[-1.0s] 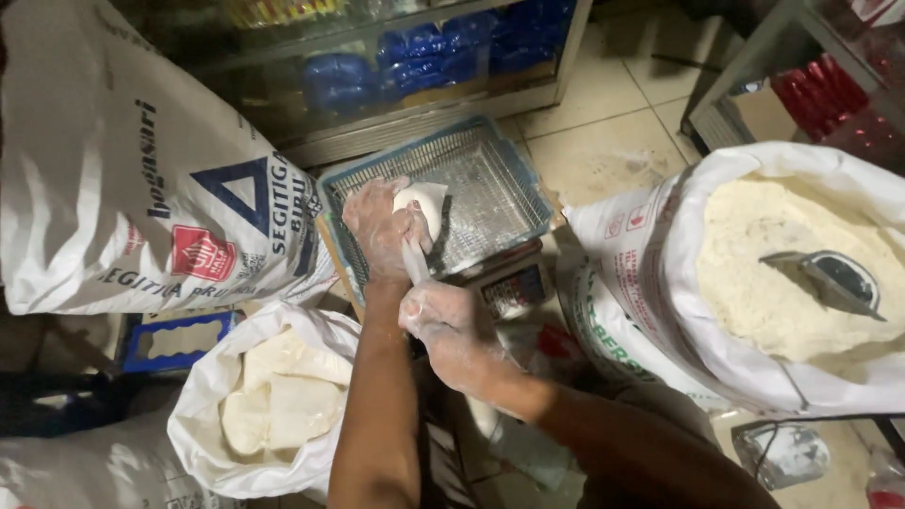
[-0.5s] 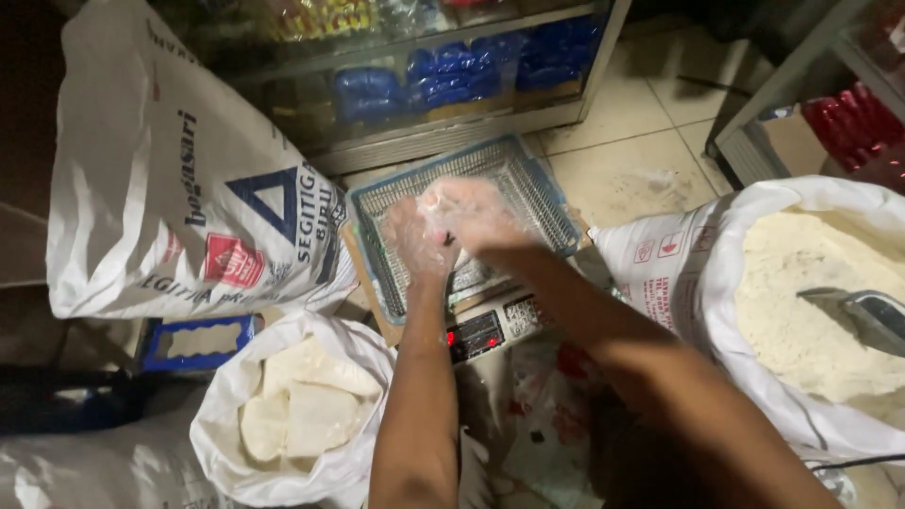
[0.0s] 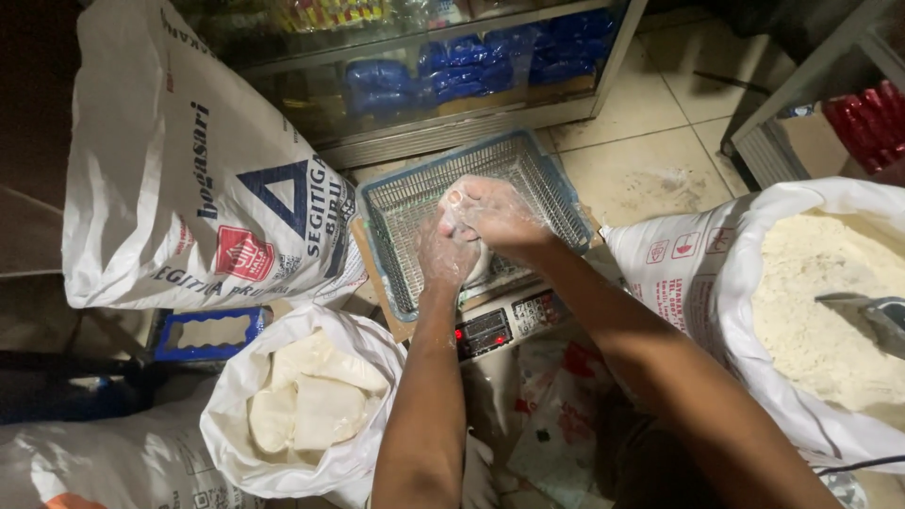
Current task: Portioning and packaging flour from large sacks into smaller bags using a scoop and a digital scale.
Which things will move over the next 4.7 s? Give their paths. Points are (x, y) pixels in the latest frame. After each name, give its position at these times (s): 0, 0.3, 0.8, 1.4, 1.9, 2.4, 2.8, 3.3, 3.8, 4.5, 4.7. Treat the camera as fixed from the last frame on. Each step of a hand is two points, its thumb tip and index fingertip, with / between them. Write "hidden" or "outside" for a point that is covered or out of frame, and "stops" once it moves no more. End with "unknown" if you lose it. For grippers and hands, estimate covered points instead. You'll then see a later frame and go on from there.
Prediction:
small plastic bag of flour: (471, 254) (470, 247) (470, 250) (461, 267) (565, 127) (445, 216) (475, 245) (455, 233) (467, 244) stops
left hand: (474, 238)/(452, 212) (480, 241)/(460, 243) (469, 226)/(454, 234) (466, 232)/(461, 238) (517, 135)/(526, 138) (437, 135)/(438, 138) (436, 204)/(444, 196) (452, 236)/(455, 224) (460, 228)/(443, 205) (457, 227)/(444, 210) (461, 220)/(448, 207)
right hand: (444, 204)/(435, 211) (444, 237)/(444, 203) (452, 259)/(446, 245) (497, 217)/(495, 222) (471, 202)/(469, 190) (447, 126)/(435, 129) (447, 203)/(442, 204) (446, 234)/(452, 197) (466, 221)/(476, 204) (463, 230)/(462, 223) (468, 224)/(468, 223)

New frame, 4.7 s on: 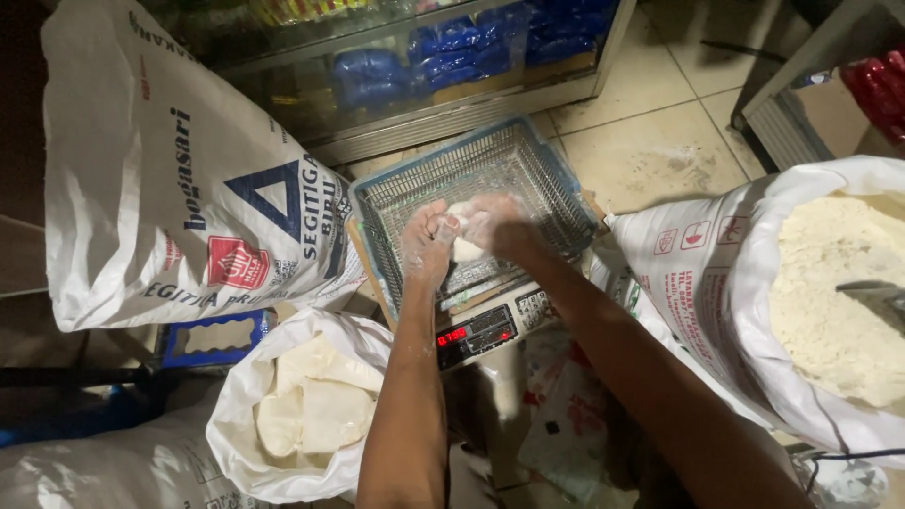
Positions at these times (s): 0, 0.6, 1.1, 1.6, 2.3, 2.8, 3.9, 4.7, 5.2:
small plastic bag of flour: (467, 239) (463, 243) (462, 239) (458, 233) (458, 234) (481, 219) (381, 298) (315, 408) (276, 441)
left hand: (456, 216)/(443, 203) (443, 228)/(450, 222) (470, 228)/(465, 229) (450, 215)/(453, 229) (505, 236)/(491, 241) (459, 216)/(437, 208) (355, 289)/(345, 258) (289, 429)/(284, 427) (296, 477)/(274, 492)
right hand: (464, 220)/(464, 220) (458, 220)/(457, 221) (452, 209)/(458, 200) (447, 238)/(447, 214) (475, 200)/(481, 191) (510, 173)/(501, 165) (395, 315)/(391, 254) (321, 402)/(324, 361) (303, 473)/(282, 444)

